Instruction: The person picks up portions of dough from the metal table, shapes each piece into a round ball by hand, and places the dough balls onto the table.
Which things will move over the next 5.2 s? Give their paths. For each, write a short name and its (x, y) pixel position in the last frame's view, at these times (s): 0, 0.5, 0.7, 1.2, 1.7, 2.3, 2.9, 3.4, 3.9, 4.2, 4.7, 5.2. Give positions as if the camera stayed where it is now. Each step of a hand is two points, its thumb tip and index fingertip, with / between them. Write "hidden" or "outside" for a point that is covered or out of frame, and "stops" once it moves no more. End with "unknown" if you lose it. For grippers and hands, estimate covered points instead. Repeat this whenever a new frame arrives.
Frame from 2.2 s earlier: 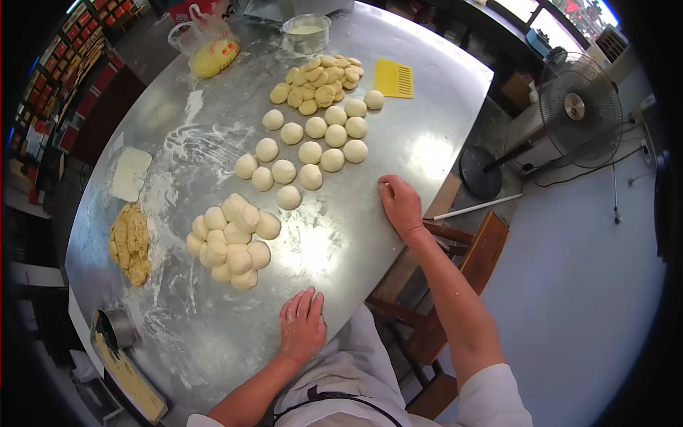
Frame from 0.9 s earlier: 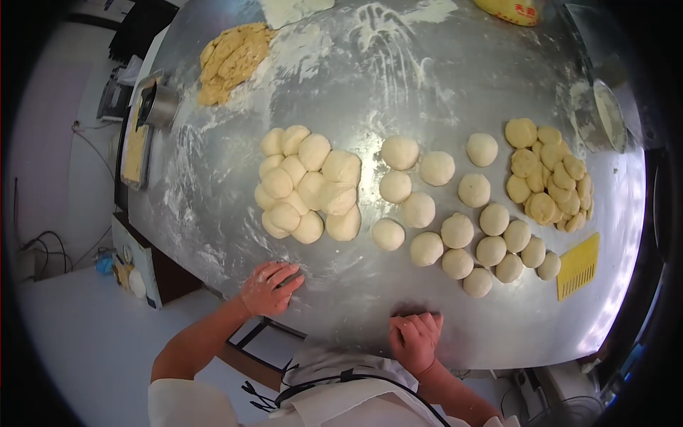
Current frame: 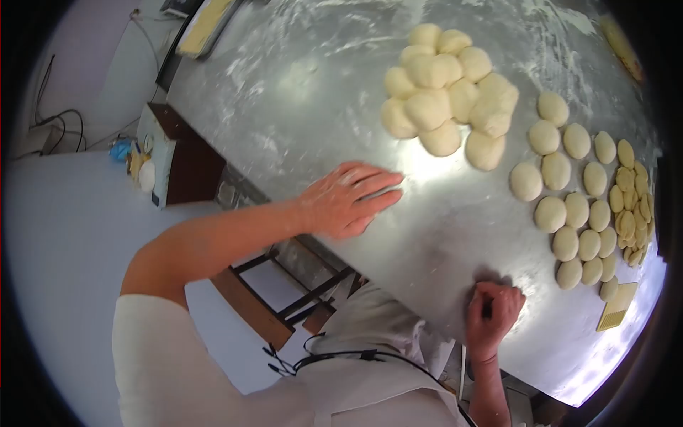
white dough ball: (398, 118) (398, 118) (398, 118) (398, 118) (398, 118) (398, 118) (398, 118) (400, 126) (467, 334) (555, 383) (526, 376) (487, 363)
left hand: (367, 211)/(398, 195) (371, 206)/(380, 183) (378, 213)/(379, 187) (378, 227)/(374, 200) (361, 220)/(353, 207) (384, 236)/(375, 217) (384, 216)/(370, 186) (409, 136)/(390, 120) (459, 346)/(462, 321) (471, 391)/(499, 362) (464, 371)/(477, 360) (496, 363)/(507, 347)
right hand: (482, 295)/(481, 290) (486, 284)/(488, 277) (490, 283)/(493, 274) (491, 284)/(492, 277) (477, 319)/(480, 310) (473, 322)/(478, 312) (465, 330)/(466, 330) (467, 328)/(470, 328) (493, 347)/(517, 323) (561, 371)/(568, 369) (578, 342)/(590, 337) (472, 373)/(510, 372)

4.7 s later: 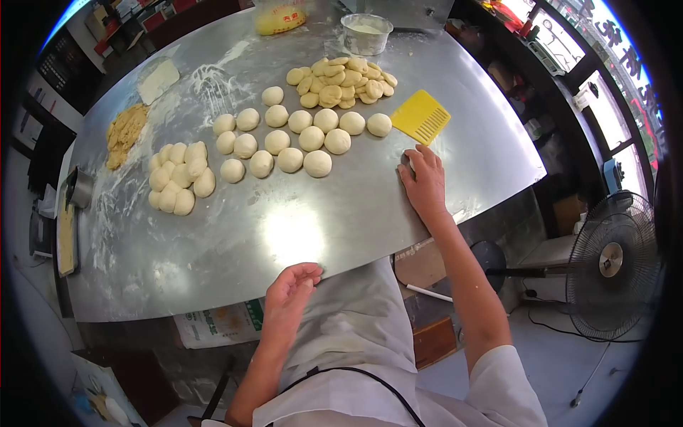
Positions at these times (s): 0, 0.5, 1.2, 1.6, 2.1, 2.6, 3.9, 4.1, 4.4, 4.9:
white dough ball: (364, 226) (314, 259) (194, 333) (210, 309) (301, 248) (360, 217) (339, 291) (327, 292) (332, 304) (328, 320)
left hand: (311, 281)/(315, 267) (316, 249)/(329, 238) (190, 339)/(189, 315) (208, 309)/(207, 292) (255, 276)/(292, 256) (264, 305)/(275, 291) (322, 275)/(343, 268) (301, 279)/(325, 268) (330, 290)/(336, 277) (299, 300)/(323, 295)
right hand: (408, 167)/(410, 151) (320, 276)/(305, 234) (186, 291)/(168, 252) (221, 256)/(203, 245) (279, 249)/(281, 233) (359, 158)/(373, 131) (325, 304)/(321, 274) (331, 312)/(332, 255) (325, 323)/(324, 293) (325, 344)/(334, 271)

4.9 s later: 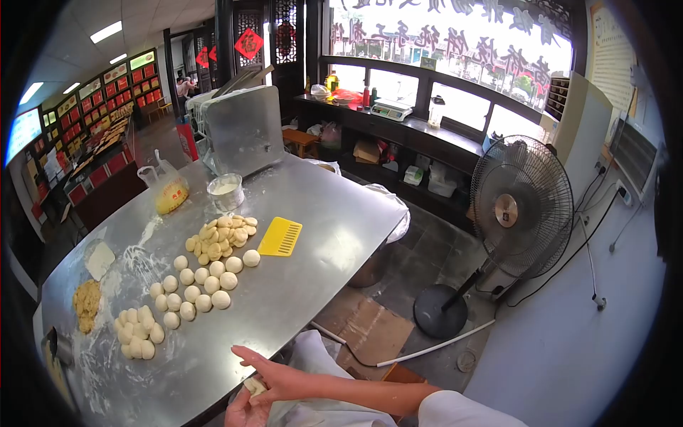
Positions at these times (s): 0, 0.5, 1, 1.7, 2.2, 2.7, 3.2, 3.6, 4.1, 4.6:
white dough ball: (255, 388) (254, 385) (246, 387) (246, 388) (234, 396) (230, 396) (231, 389) (170, 343) (140, 276) (140, 276)
left hand: (238, 385)/(254, 379) (244, 382)/(252, 371) (234, 387)/(244, 377) (226, 391)/(242, 384) (216, 399)/(229, 387) (209, 396)/(230, 384) (210, 387)/(223, 374) (148, 336)/(156, 329) (135, 297)/(130, 292) (151, 317)/(145, 311)
right hand: (254, 399)/(235, 349) (255, 394)/(236, 375) (249, 395)/(234, 354) (234, 401)/(220, 384) (213, 414)/(191, 375) (204, 413)/(192, 365) (210, 383)/(199, 364) (237, 351)/(230, 344) stops

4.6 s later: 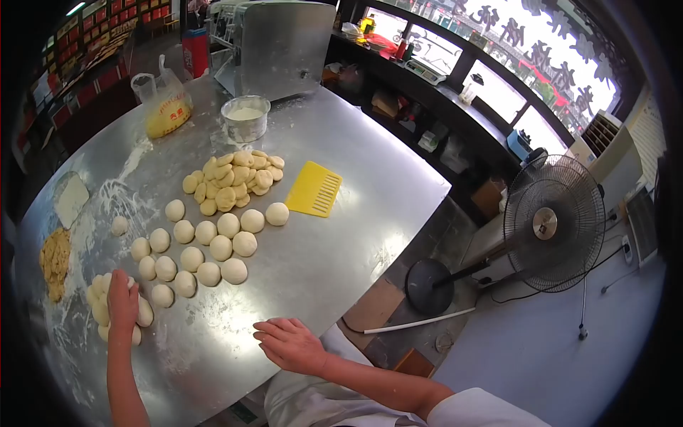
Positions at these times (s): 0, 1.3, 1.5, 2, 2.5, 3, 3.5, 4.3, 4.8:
white dough ball: (130, 283) (147, 396) (150, 392) (226, 398) (240, 364) (240, 364) (261, 390) (286, 410) (283, 394)
left hand: (133, 286)/(125, 279) (164, 394)/(128, 392) (160, 385)/(135, 377) (203, 388)/(238, 364) (220, 412)/(226, 398) (232, 404)/(238, 393) (247, 387)/(263, 367) (259, 416)/(276, 395) (272, 388)/(274, 373)
right hand: (264, 344)/(259, 337) (263, 343)/(253, 336) (261, 344)/(251, 339) (225, 400)/(207, 385) (221, 333)/(212, 314) (235, 281)/(229, 281) (261, 392)/(256, 371) (285, 416)/(259, 388) (291, 412)/(266, 387)

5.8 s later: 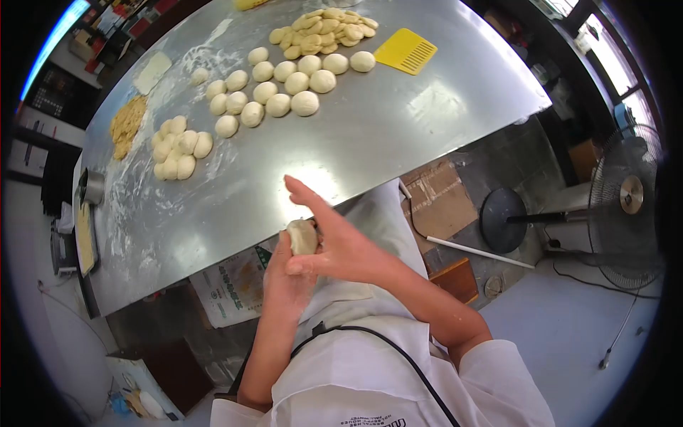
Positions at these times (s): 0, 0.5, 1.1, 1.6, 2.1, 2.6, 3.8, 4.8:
white dough ball: (302, 237) (301, 224) (271, 183) (226, 60) stops
white dough ball: (188, 141) (188, 141) (188, 141) (189, 145) (190, 149) (235, 197) (309, 169) (305, 232)
left hand: (277, 236)/(305, 224) (263, 220)/(297, 205) (223, 171)/(240, 159) (191, 93)/(184, 83) (188, 156)/(185, 139) (214, 205)/(224, 189) (257, 241)/(269, 229) (310, 223)/(314, 207)
right hand: (286, 260)/(290, 182) (266, 230)/(265, 175) (266, 153)/(274, 129) (304, 167)/(295, 157) (304, 164)/(296, 158) (268, 196)/(260, 158) (307, 168)/(311, 149) (306, 249)/(294, 218)

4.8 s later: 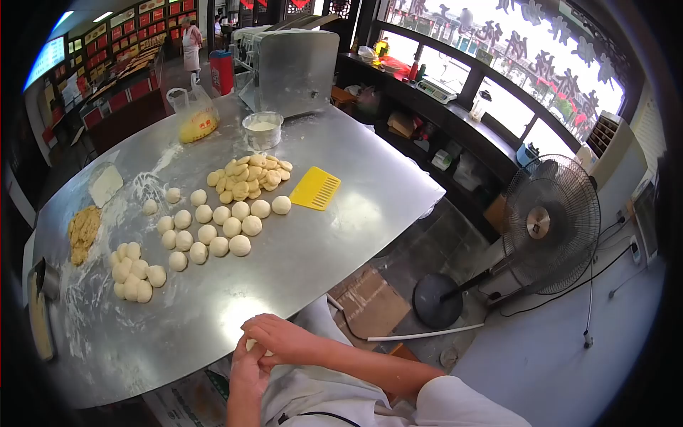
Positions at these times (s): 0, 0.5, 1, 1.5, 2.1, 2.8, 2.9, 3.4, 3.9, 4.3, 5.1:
white dough ball: (256, 346) (266, 355) (272, 344) (262, 338) (255, 339) (244, 349) (245, 350) (224, 331) (193, 308) (171, 287) (122, 261)
left hand: (259, 338)/(259, 327) (248, 347)/(265, 342) (261, 339)/(276, 330) (250, 339)/(266, 328) (226, 340)/(251, 327) (223, 346)/(250, 336) (225, 348)/(252, 339) (200, 327)/(212, 314) (168, 332)/(161, 323) (167, 336)/(164, 330) (163, 339)/(160, 334)
right hand: (260, 358)/(247, 335) (259, 369)/(247, 311) (267, 360)/(254, 330) (246, 343)/(238, 310) (242, 342)/(230, 318) (235, 342)/(224, 333) (232, 343)/(222, 331) (234, 316)/(231, 293) (223, 324)/(211, 291) (171, 299)/(165, 280) (271, 283)/(268, 278)

